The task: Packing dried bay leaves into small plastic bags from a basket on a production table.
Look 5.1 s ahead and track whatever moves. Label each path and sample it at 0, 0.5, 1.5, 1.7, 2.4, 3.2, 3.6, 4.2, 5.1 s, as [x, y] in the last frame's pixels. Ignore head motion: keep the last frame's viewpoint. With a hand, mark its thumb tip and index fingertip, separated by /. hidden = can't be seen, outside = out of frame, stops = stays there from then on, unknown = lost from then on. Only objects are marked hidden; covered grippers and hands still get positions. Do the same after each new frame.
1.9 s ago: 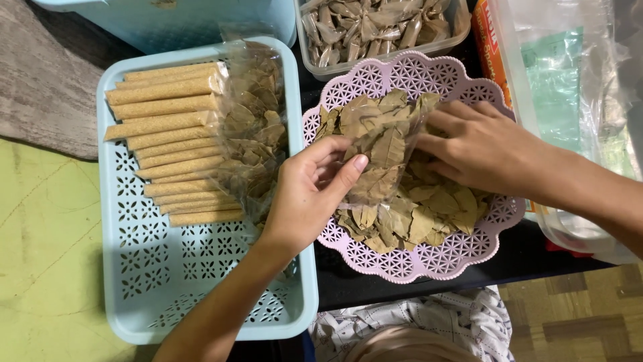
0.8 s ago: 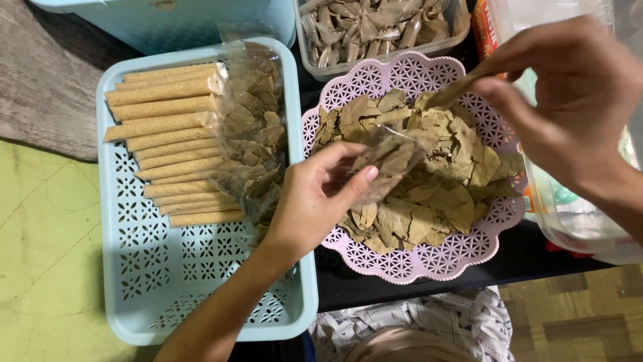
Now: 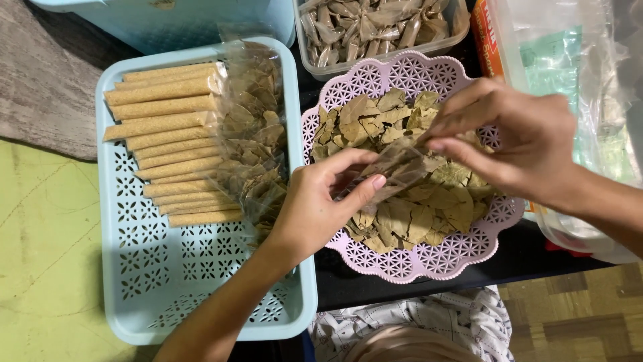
small clear bag full of bay leaves: [388, 171] [381, 166] [372, 151] [373, 150] [372, 150] [389, 163] stops
dried bay leaf: hidden hidden hidden hidden hidden [435, 110] [427, 120] [409, 135] [397, 156]
left hand: [378, 188]/[381, 160] [372, 175]/[375, 161] [357, 161]/[356, 148] [359, 162]/[357, 147] [358, 162]/[359, 145] [373, 177]/[371, 153] [375, 177]/[376, 161] [377, 180]/[377, 155] [371, 175]/[373, 157]
right hand: [436, 143]/[446, 135] [456, 108]/[431, 99] [405, 181]/[389, 169] [398, 214]/[385, 197] [418, 153]/[401, 149] [464, 101]/[493, 76] [448, 114]/[449, 101] [434, 130]/[448, 110] [417, 146]/[421, 137]

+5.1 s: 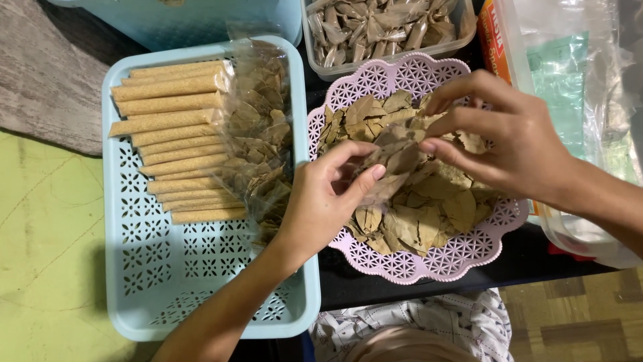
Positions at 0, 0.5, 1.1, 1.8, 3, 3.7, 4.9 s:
small clear bag full of bay leaves: [390, 163] [378, 155] [206, 198] [216, 209] stops
left hand: [378, 175]/[380, 157] [346, 157]/[352, 140] [179, 213]/[191, 195] [178, 180]/[154, 144] [369, 194]/[408, 176] [383, 178]/[395, 164] [383, 191]/[388, 168]
right hand: [424, 146]/[428, 137] [449, 125]/[435, 89] [420, 147]/[404, 129] [410, 159]/[395, 149] [567, 24]/[560, 10] outside [409, 174]/[396, 135]

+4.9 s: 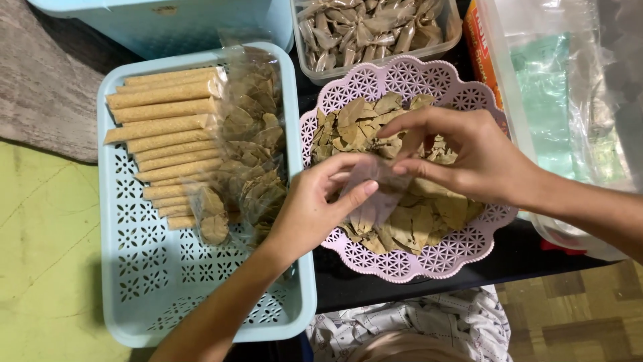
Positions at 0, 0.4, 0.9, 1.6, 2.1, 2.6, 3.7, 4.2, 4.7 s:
small clear plastic bag: [372, 193] [368, 178] [354, 182] [360, 183] [365, 189] [361, 185] [340, 180] [344, 182] [354, 183]
left hand: [372, 190]/[377, 167] [367, 189]/[359, 188] [345, 175]/[343, 164] [352, 181]/[349, 168] [354, 186]/[352, 179] [354, 185]/[351, 174] [336, 173]/[333, 162] [335, 173]/[334, 162] [348, 180]/[349, 172]
right hand: [398, 172]/[384, 135] [409, 135]/[389, 118] [427, 227]/[366, 180] [402, 199]/[379, 118] [403, 152]/[407, 90] [417, 196]/[380, 112] [437, 143]/[409, 74] [410, 155]/[396, 138] [432, 191]/[397, 142]

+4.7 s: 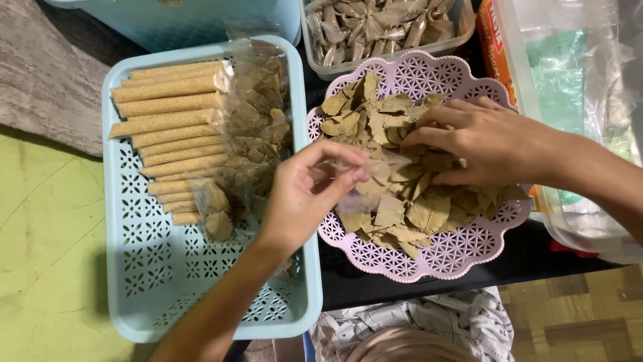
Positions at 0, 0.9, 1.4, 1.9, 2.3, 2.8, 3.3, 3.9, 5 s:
small clear plastic bag: [364, 181] [382, 181] [379, 191] [381, 190] [386, 189] [378, 193] [390, 184] [391, 179] [375, 177]
dried bay leaf: hidden [432, 121] [415, 156] [402, 160] [402, 153] [387, 179] hidden hidden hidden
left hand: [358, 178]/[359, 169] [376, 191]/[374, 174] [377, 191]/[375, 177] [375, 185]/[379, 172] [379, 187]/[382, 178] [373, 185]/[378, 162] [376, 191]/[378, 178] [376, 191]/[373, 174] [362, 179]/[365, 158]
right hand: [441, 190]/[406, 139] [448, 120]/[437, 111] [433, 144]/[435, 131] [427, 154]/[428, 144] [432, 141]/[440, 129] [412, 195]/[385, 169] [437, 116]/[425, 105] [436, 161]/[403, 123] [425, 140]/[409, 132]

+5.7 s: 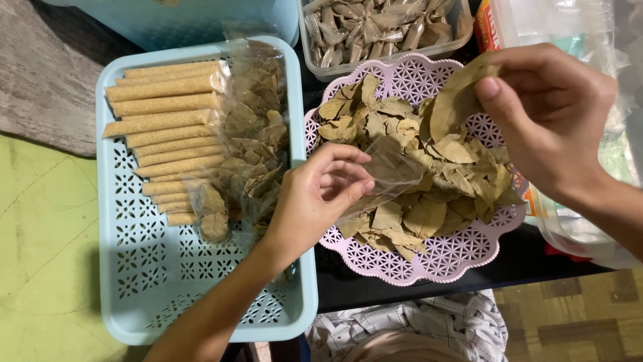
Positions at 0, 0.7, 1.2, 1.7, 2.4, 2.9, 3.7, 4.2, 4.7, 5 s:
small clear plastic bag: [382, 178] [373, 186] [373, 182] [378, 172] [369, 178] [370, 182] [372, 190] [372, 186] [364, 173] [364, 170]
long curved dried bay leaf: [455, 99] [387, 152] [379, 167] hidden hidden hidden hidden hidden hidden hidden
dried bay leaf: hidden hidden hidden hidden hidden [442, 110] [373, 173] [366, 170] hidden hidden
left hand: [366, 189]/[366, 165] [368, 190]/[364, 164] [371, 193]/[371, 167] [363, 185]/[362, 162] [359, 182]/[357, 157] [363, 186]/[362, 162] [369, 194]/[372, 169] [369, 191]/[366, 170] [362, 188]/[356, 167] [359, 186]/[353, 163]
right hand: [477, 81]/[474, 71] [410, 155]/[406, 144] [401, 173]/[401, 155] [417, 137]/[405, 122] [431, 166]/[414, 152] [452, 106]/[462, 84] [404, 179]/[399, 168] [405, 170]/[399, 156] [399, 216]/[373, 154] [408, 182]/[385, 153]

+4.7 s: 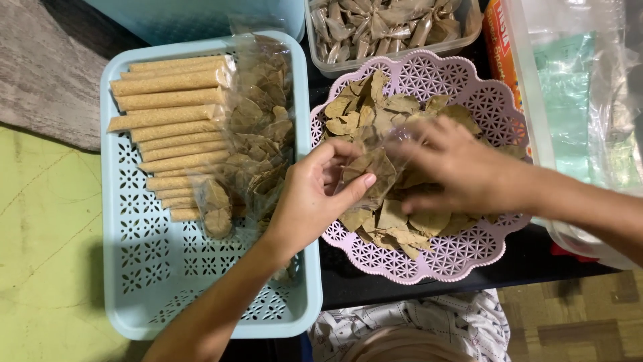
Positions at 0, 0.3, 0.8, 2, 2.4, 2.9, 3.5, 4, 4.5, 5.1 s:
small clear plastic bag: [372, 169] [372, 165] [377, 162] [386, 167] [388, 173] [389, 177] [385, 171] [381, 167] [377, 165] [376, 170]
broad yellowish dried bay leaf: hidden hidden hidden [470, 93] [456, 121] [417, 149] [389, 153] hidden hidden hidden
left hand: [369, 184]/[363, 163] [367, 182]/[361, 158] [365, 181]/[359, 159] [372, 191]/[370, 169] [376, 195]/[376, 173] [373, 196]/[378, 173] [372, 193]/[368, 173] [371, 184]/[372, 161] [368, 183]/[363, 156] [371, 184]/[368, 166]
right hand: [405, 213]/[380, 150] [414, 179]/[392, 149] [435, 142]/[423, 125] [493, 62]/[504, 51] [476, 101]/[482, 86] [438, 141]/[439, 120] [449, 119]/[452, 104] [430, 150]/[419, 141] [420, 155]/[397, 134] [481, 79]/[476, 68]

